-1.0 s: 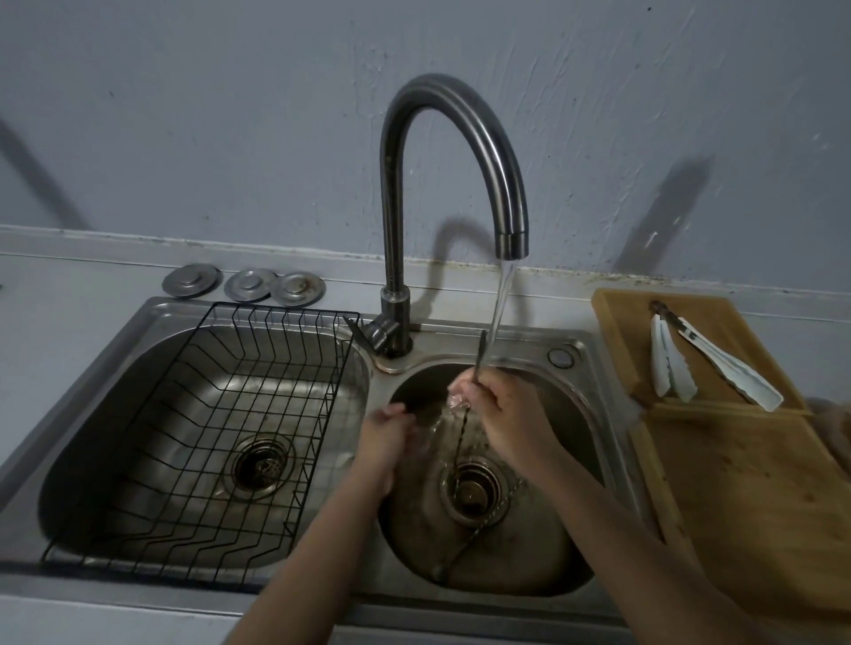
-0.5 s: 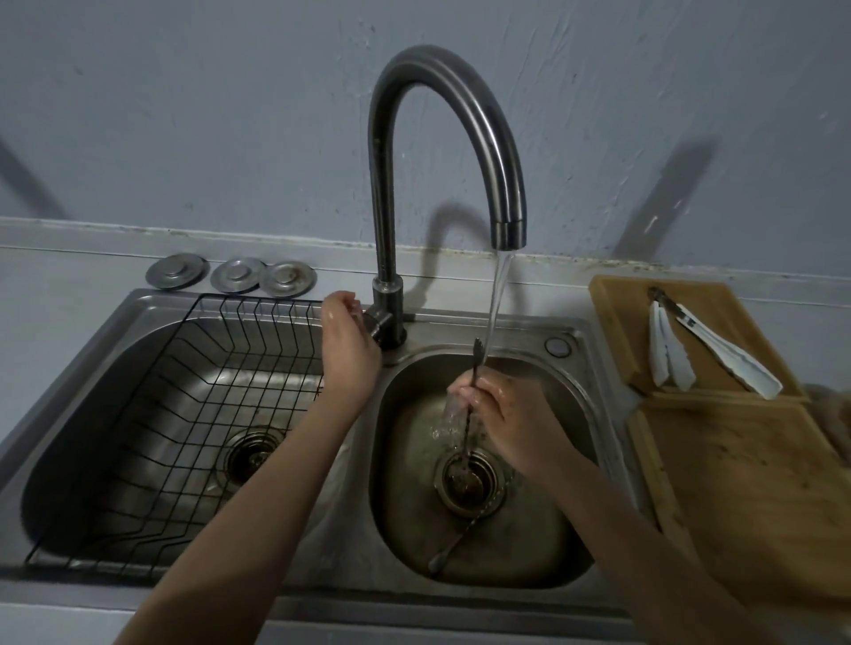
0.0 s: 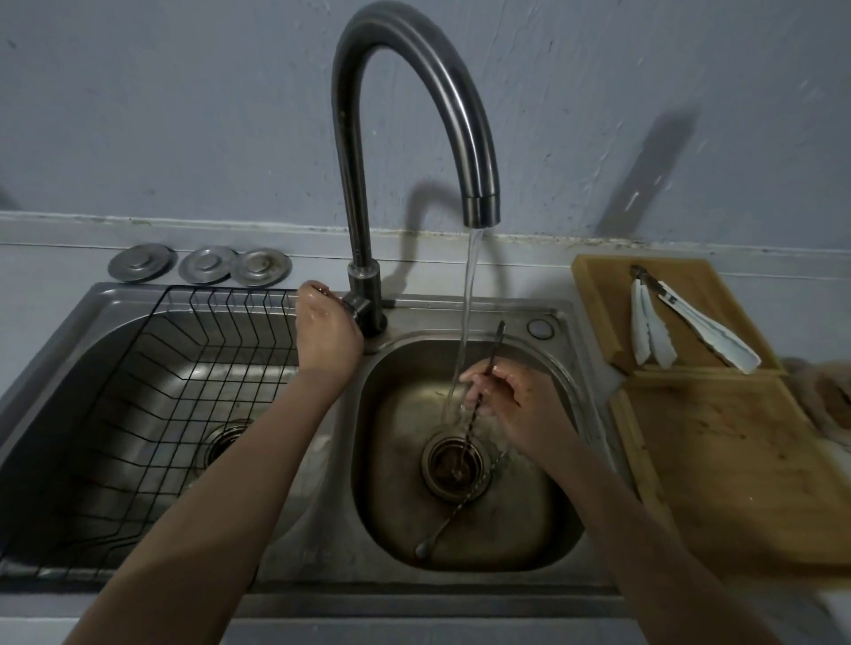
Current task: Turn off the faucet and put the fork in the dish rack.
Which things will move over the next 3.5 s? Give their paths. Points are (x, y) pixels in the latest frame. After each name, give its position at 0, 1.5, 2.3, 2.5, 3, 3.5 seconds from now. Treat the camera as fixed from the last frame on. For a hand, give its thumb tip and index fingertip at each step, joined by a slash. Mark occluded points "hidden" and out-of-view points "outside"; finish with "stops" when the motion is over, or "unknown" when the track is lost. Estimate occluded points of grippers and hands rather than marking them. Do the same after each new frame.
long twisted metal fork: (480, 395) (551, 420) (392, 374) (290, 362) (222, 408) (248, 435)
long twisted metal fork: (463, 503) (489, 462) (277, 366) (125, 357) (140, 411) (167, 423)
left hand: (333, 314)/(327, 298) (470, 476)/(470, 472) (315, 375)/(323, 369) (207, 361)/(218, 355) (165, 417)/(179, 412) (182, 421)/(190, 411)
right hand: (477, 374)/(463, 380) (552, 396)/(543, 403) (373, 341)/(380, 357) (265, 295)/(278, 316) (211, 358)/(219, 361) (251, 363)/(263, 355)

